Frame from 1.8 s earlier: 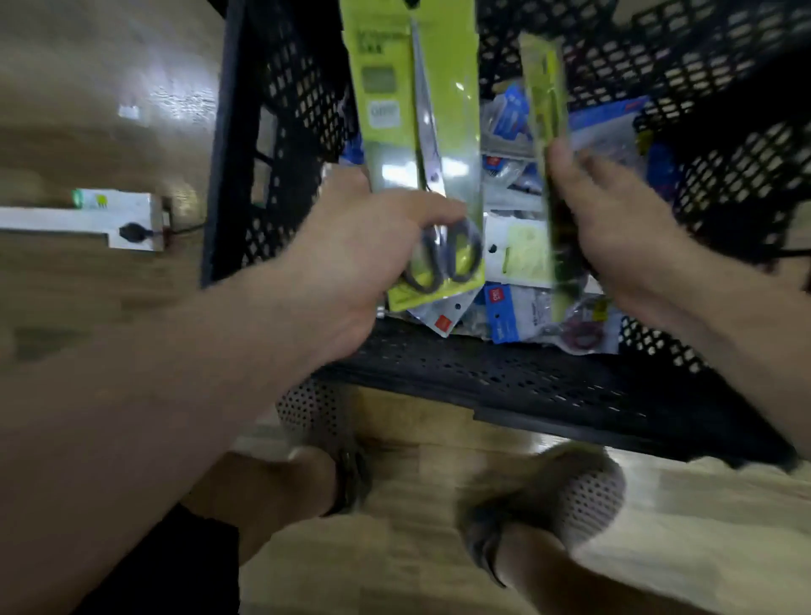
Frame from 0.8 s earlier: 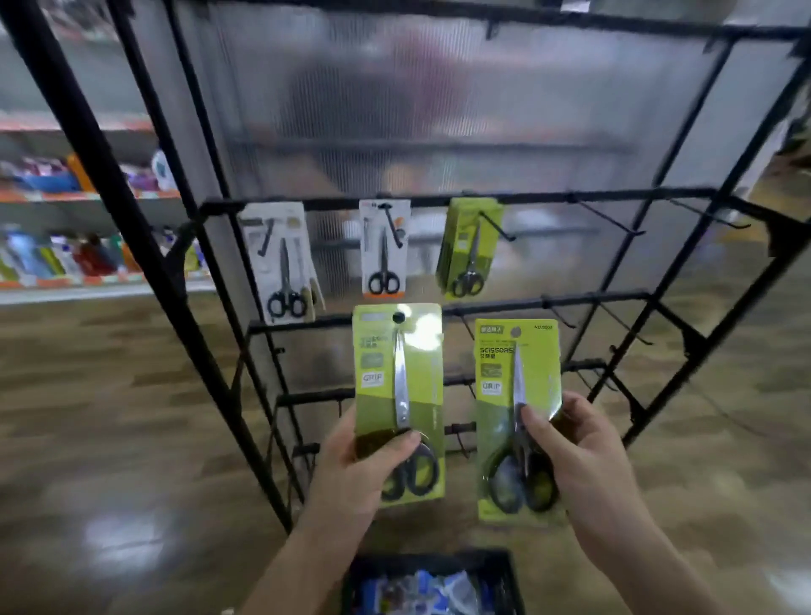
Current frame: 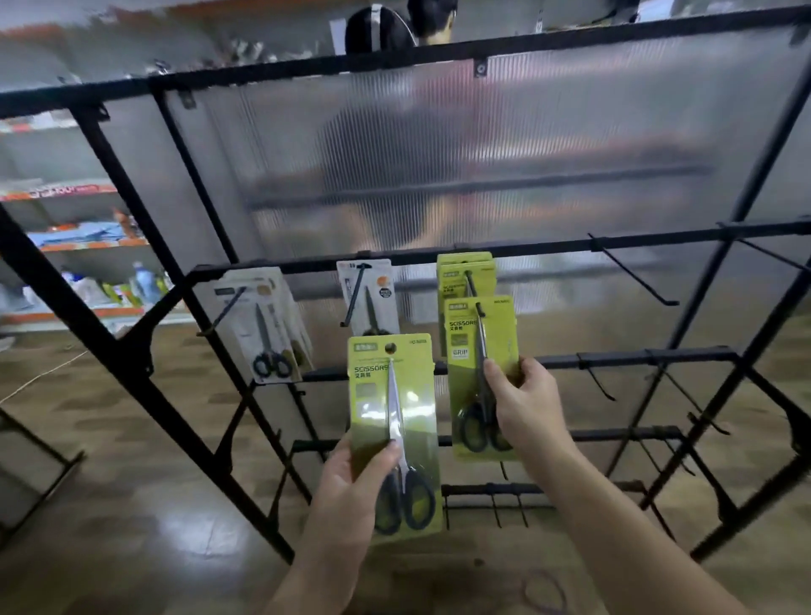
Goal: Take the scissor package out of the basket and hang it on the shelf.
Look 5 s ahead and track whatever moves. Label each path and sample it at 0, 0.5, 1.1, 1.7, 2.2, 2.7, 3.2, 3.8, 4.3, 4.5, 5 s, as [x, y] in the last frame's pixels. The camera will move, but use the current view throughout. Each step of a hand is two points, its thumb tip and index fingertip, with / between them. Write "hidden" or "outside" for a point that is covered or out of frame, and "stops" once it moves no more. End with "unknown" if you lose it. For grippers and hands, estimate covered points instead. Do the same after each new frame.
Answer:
green carded scissors pack: [395, 434] [424, 422] [478, 389] [465, 314] [469, 300] stops
green carded scissors pack: [483, 375] [461, 303] [473, 285] hidden hidden hidden hidden hidden hidden hidden hidden
left hand: [397, 443]/[401, 434] [416, 430]/[427, 413] [471, 397]/[480, 388] [467, 328]/[457, 334] [485, 470]/[465, 436] outside/[414, 550] outside outside outside outside outside
right hand: [487, 358]/[486, 365] [469, 315]/[466, 330] [543, 409]/[556, 375] [565, 451]/[566, 407] [558, 484]/[553, 419] outside/[510, 555] outside outside outside outside outside

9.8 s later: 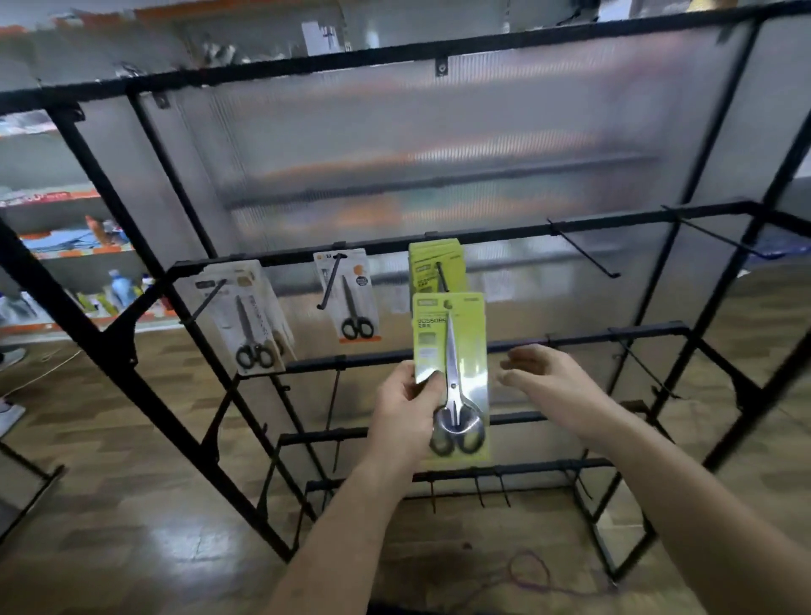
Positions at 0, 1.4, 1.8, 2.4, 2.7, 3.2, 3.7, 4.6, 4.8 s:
green carded scissors pack: [451, 375] [439, 299] stops
left hand: [440, 378]/[449, 372] [439, 392]/[417, 364] [436, 461]/[417, 405] outside/[365, 608] outside outside outside outside outside
right hand: [497, 376]/[504, 355] [505, 405]/[503, 371] [495, 461]/[501, 413] outside/[484, 597] outside outside outside outside outside

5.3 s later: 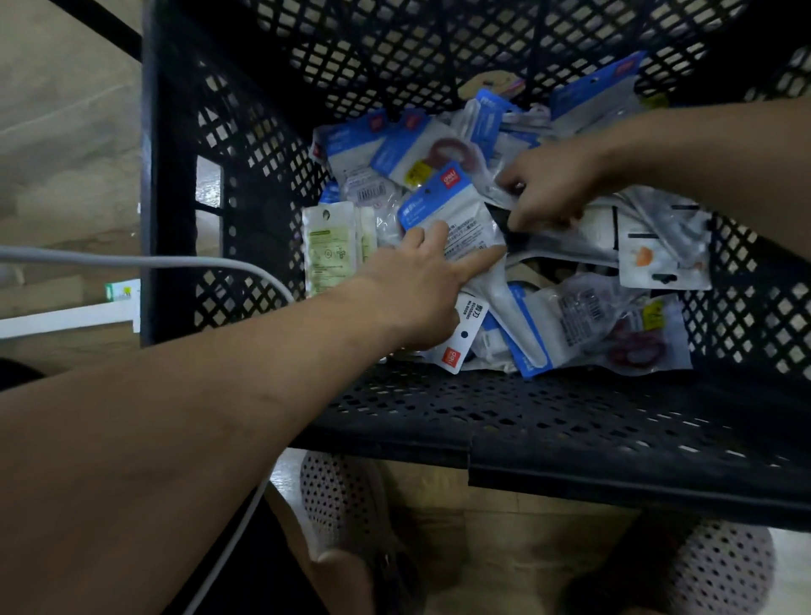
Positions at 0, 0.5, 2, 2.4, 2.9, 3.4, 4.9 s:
red scissors in blue-topped pouch: [466, 241] [465, 279] hidden hidden hidden hidden hidden
red scissors in blue-topped pouch: [444, 157] [443, 176] hidden hidden hidden hidden hidden
left hand: [451, 294]/[502, 230] [507, 274]/[463, 262] unknown
right hand: [514, 230]/[516, 222] [519, 205]/[485, 210] unknown

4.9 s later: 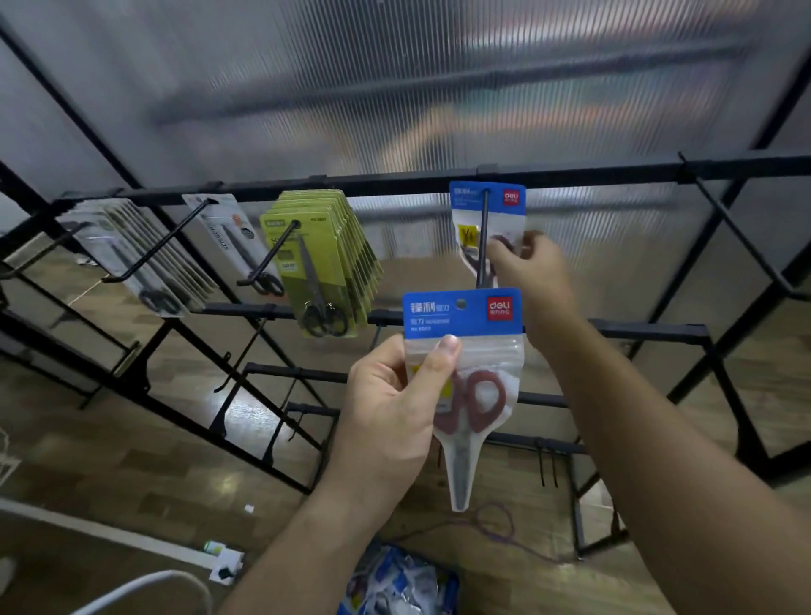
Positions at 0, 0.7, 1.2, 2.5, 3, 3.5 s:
red scissors in blue-topped pouch: [465, 380] [485, 343] [486, 238] [464, 268] [464, 268] hidden
left hand: [450, 340]/[466, 341] [463, 283]/[477, 298] [454, 248]/[436, 231] [60, 582]/[80, 506] outside/[167, 572] outside/[241, 564]
right hand: [486, 240]/[495, 242] [559, 381]/[567, 341] [556, 464]/[559, 412] outside/[176, 548] outside/[256, 608] outside

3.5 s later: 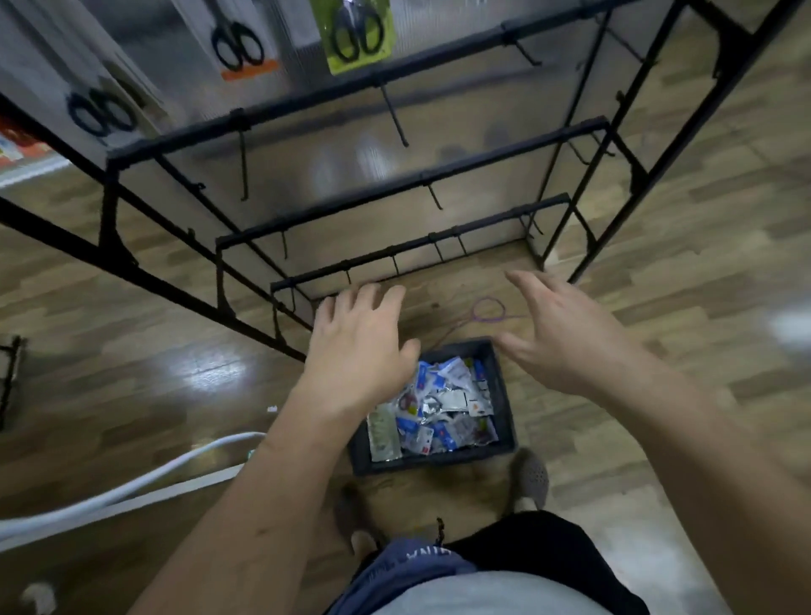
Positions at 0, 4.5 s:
left hand: [415, 330]/[400, 277] [392, 414]/[404, 413]
right hand: [494, 330]/[507, 268] [438, 360]/[444, 346]

